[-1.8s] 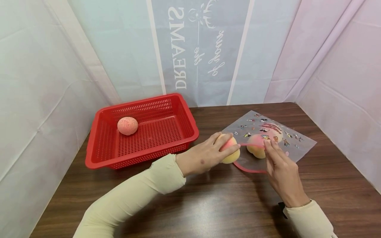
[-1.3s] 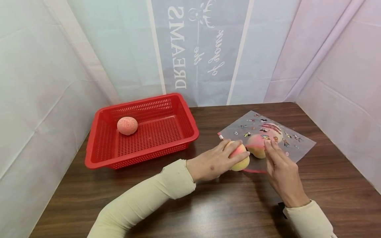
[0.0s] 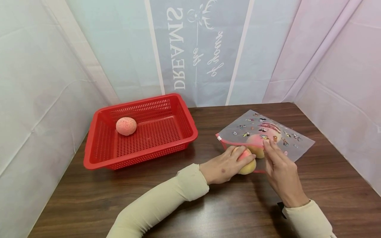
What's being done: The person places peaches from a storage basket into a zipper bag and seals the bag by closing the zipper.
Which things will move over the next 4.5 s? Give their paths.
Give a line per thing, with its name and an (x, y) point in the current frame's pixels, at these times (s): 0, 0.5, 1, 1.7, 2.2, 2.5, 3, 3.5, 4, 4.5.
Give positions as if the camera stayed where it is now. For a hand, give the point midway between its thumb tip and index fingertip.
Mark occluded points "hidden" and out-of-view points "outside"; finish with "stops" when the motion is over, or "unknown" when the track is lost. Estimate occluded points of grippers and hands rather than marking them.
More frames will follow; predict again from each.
yellow-pink peach: (245, 161) (248, 161) (252, 159) (252, 151) (247, 141) (246, 142) stops
left hand: (250, 162) (254, 162) (257, 161) (261, 153) (257, 143) (255, 144) (249, 155) (238, 165) (223, 169) (215, 168)

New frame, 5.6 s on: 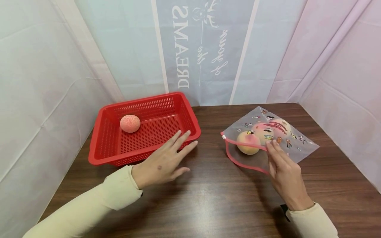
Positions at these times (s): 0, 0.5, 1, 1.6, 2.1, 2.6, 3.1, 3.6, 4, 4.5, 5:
left hand: (195, 157) (184, 150) (170, 137) (154, 127) (148, 125) (143, 121) (139, 120) (138, 122) stops

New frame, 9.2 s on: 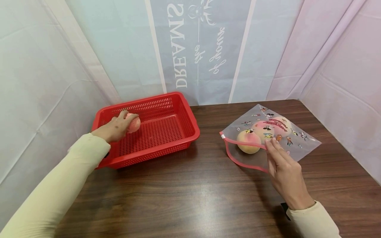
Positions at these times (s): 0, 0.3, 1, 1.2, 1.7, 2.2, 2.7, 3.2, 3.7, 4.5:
speckled pink peach: (131, 123) (130, 123) (133, 123) (134, 122) (138, 120) (143, 118) (147, 118) (151, 119) (156, 120) hidden
left hand: (132, 124) (133, 123) (135, 124) (139, 121) (144, 120) (145, 121) (148, 123) (153, 124) (161, 124) unknown

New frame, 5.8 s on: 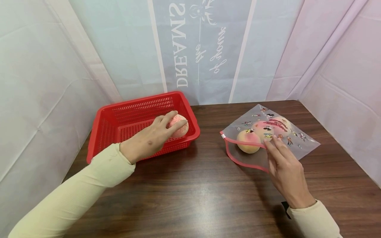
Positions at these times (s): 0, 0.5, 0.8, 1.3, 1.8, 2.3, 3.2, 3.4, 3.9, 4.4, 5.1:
speckled pink peach: (177, 126) (182, 130) (186, 130) (191, 133) (195, 135) (202, 140) (209, 145) (212, 147) (217, 150) (222, 152) (229, 153)
left hand: (176, 131) (183, 134) (185, 135) (190, 136) (194, 140) (200, 144) (210, 150) (213, 152) (218, 154) (222, 156) (230, 157)

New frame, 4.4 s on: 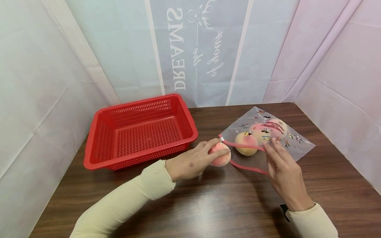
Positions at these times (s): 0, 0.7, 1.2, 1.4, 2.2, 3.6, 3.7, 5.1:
speckled pink peach: (220, 154) (226, 155) (233, 159) (236, 161) (245, 163) (258, 159) (258, 159) (265, 148)
left hand: (220, 158) (228, 159) (236, 162) (237, 164) (249, 166) (264, 164) (264, 166) (275, 161)

